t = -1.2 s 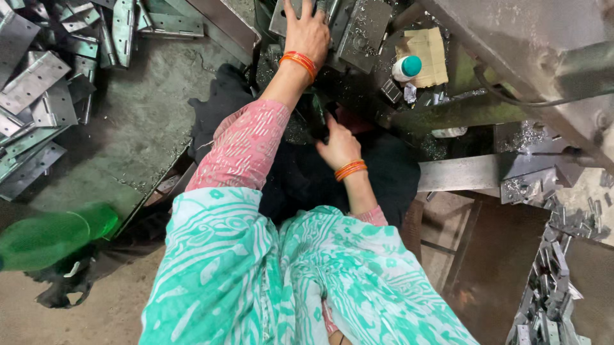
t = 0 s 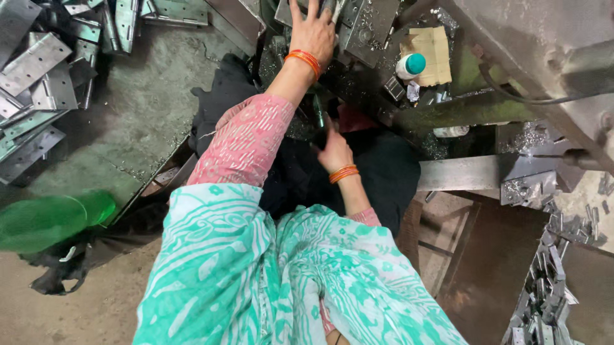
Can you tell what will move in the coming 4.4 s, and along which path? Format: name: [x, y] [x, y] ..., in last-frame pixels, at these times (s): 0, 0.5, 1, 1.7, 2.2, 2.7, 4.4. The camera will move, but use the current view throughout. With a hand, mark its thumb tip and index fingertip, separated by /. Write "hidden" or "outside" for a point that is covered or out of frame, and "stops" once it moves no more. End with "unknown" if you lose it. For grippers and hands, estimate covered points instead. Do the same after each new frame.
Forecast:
metal crank handle with black grip: [319, 119] [316, 123] [322, 101] [322, 101] [329, 110] [329, 110] [316, 118]
steel hinge with holes: [339, 11] hidden hidden [338, 16] [343, 14] [339, 31] hidden
right hand: [312, 144]/[326, 107] [308, 151]/[313, 126] [321, 130]/[325, 112] [321, 124]/[327, 108] [353, 80]/[372, 61] [344, 72]/[344, 56] [308, 150]/[311, 126]

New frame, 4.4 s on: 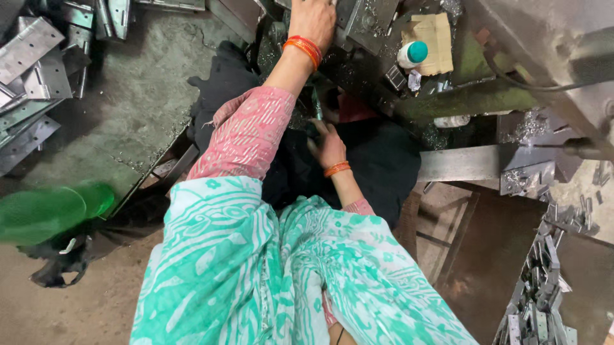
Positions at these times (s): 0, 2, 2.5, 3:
metal crank handle with black grip: [317, 107] [314, 80] stops
right hand: [308, 141]/[311, 116] [335, 109]/[338, 91] [339, 118]/[342, 99] [334, 116]/[335, 99]

